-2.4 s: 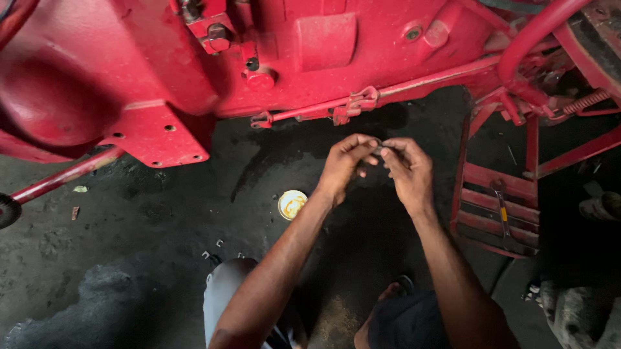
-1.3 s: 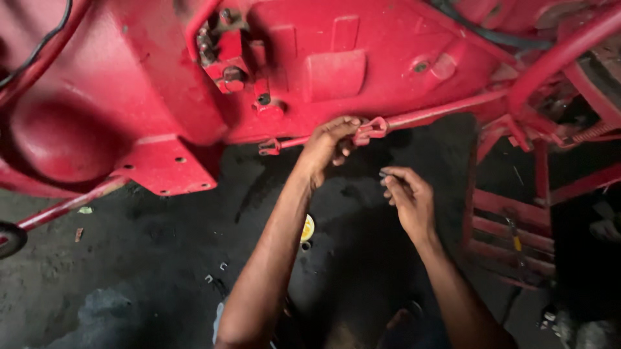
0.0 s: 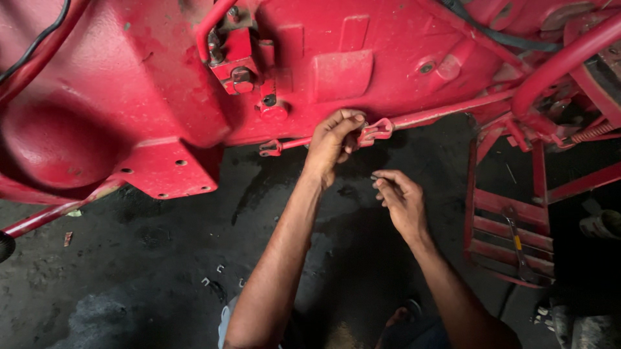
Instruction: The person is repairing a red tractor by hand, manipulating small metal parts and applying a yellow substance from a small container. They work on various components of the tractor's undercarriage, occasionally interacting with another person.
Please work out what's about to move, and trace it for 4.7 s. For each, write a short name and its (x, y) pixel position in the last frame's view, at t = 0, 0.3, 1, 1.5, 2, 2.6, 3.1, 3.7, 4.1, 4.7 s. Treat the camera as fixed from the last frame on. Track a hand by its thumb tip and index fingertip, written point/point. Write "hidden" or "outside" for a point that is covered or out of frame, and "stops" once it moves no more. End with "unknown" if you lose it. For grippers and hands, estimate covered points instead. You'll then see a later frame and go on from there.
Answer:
small dark metal bolt: (375, 177) (374, 176) (394, 121) (374, 95) (371, 108) (367, 121) (362, 122) (360, 124) (364, 142) (370, 170)
right hand: (379, 181)/(375, 174) (379, 181)/(374, 174) (405, 130)/(397, 120) (384, 97)/(379, 86) (386, 102)/(374, 107) (371, 115)/(371, 123) (366, 115)/(366, 121) (361, 119)/(368, 124) (367, 99)/(368, 104) (377, 170)/(371, 175)

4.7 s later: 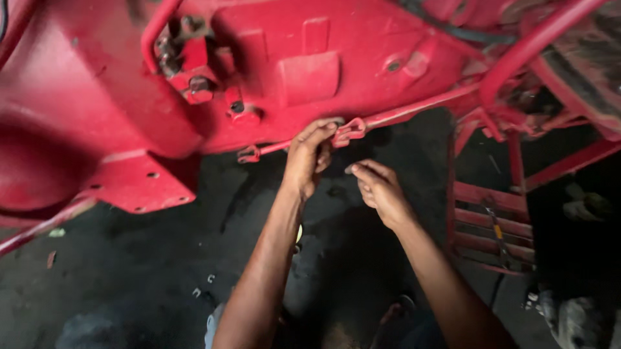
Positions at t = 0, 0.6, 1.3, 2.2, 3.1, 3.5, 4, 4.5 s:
small dark metal bolt: (349, 170) (363, 164) (380, 158) (379, 153) (375, 156) (376, 153) stops
left hand: (330, 128)/(340, 121) (320, 141)/(333, 145) (370, 160)/(374, 156) (370, 158)/(372, 146) (370, 157)/(371, 144) (370, 163)/(375, 138) (370, 164)/(380, 140) (377, 162)/(378, 142)
right hand: (356, 169)/(350, 174) (376, 167)/(368, 156) (392, 157)/(383, 150) (390, 159)/(390, 151) (382, 165)/(383, 156) (381, 163)/(383, 156) (381, 165)/(383, 158) (386, 163)/(390, 155)

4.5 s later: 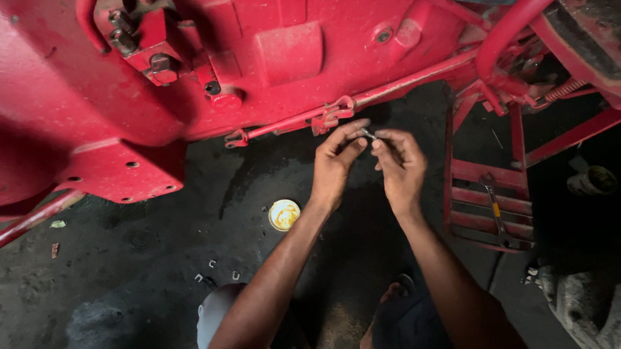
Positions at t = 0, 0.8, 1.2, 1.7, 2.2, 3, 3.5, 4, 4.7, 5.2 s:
left hand: (366, 142)/(367, 120) (358, 139)/(361, 126) (359, 137)/(364, 130) (368, 140)/(372, 142) (368, 139)/(372, 141) (346, 152)/(355, 118) (357, 142)/(364, 124) (357, 138)/(363, 129) (362, 139)/(369, 132) (366, 140)/(368, 138)

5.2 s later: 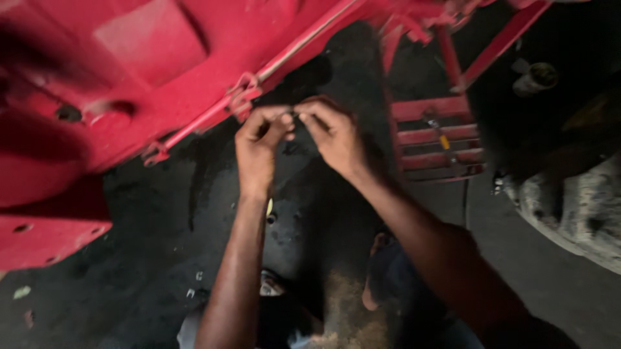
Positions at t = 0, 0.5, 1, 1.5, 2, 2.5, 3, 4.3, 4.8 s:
left hand: (285, 118)/(288, 114) (281, 116)/(284, 108) (282, 128)/(281, 115) (289, 124)/(283, 111) (293, 123)/(287, 102) (289, 124)/(277, 87) (290, 119)/(283, 93) (290, 117)/(293, 106) (296, 121)/(295, 109)
right hand: (302, 115)/(298, 110) (302, 118)/(300, 110) (301, 119)/(301, 111) (303, 120)/(299, 114) (307, 108)/(300, 113) (308, 107)/(293, 104) (307, 109)/(300, 110) (313, 104)/(308, 108) (311, 103)/(313, 115)

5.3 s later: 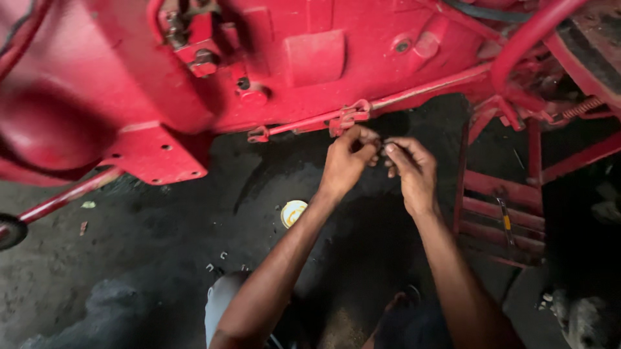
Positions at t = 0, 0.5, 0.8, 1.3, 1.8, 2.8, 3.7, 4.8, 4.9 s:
small dark metal bolt: (380, 145) (332, 145) (307, 145) (262, 145) (259, 147) hidden hidden (25, 224) outside
left hand: (372, 147)/(375, 139) (347, 146)/(347, 130) (282, 148)/(283, 142) (254, 155)/(253, 146) (251, 153)/(249, 145) (270, 152)/(268, 143) (227, 158)/(234, 156) (23, 245)/(17, 231) outside
right hand: (390, 147)/(387, 143) (366, 127)/(354, 132) (300, 144)/(294, 142) (272, 144)/(270, 149) (272, 151)/(270, 145) (292, 156)/(281, 139) (239, 166)/(237, 154) (251, 152)/(248, 152) (253, 155)/(251, 154)

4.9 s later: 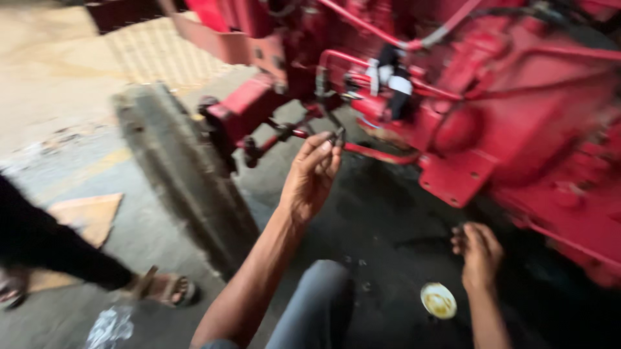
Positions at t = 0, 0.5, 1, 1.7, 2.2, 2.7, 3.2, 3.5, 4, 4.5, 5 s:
small dark metal bolt: (339, 136) (220, 134) (142, 149) (131, 146) (146, 148) (354, 208) (520, 255) (510, 247) (515, 228) (444, 182) (298, 151)
small thin metal pin: hidden hidden (435, 239) (434, 235) hidden hidden hidden hidden hidden (486, 261) (478, 260)
left hand: (327, 148)/(327, 138) (213, 150)/(208, 141) (139, 169)/(132, 159) (126, 168)/(117, 154) (140, 171)/(132, 160) (374, 204)/(376, 196) (507, 251)/(507, 245) (495, 245)/(496, 240) (497, 228)/(499, 222) (431, 191)/(431, 181) (288, 165)/(284, 156)
right hand: (470, 228)/(467, 226) (451, 235)/(448, 232) (445, 237)/(442, 236) (442, 235)/(439, 234) (447, 232)/(444, 230) outside outside outside outside (494, 270)/(488, 263) (483, 267)/(476, 260)

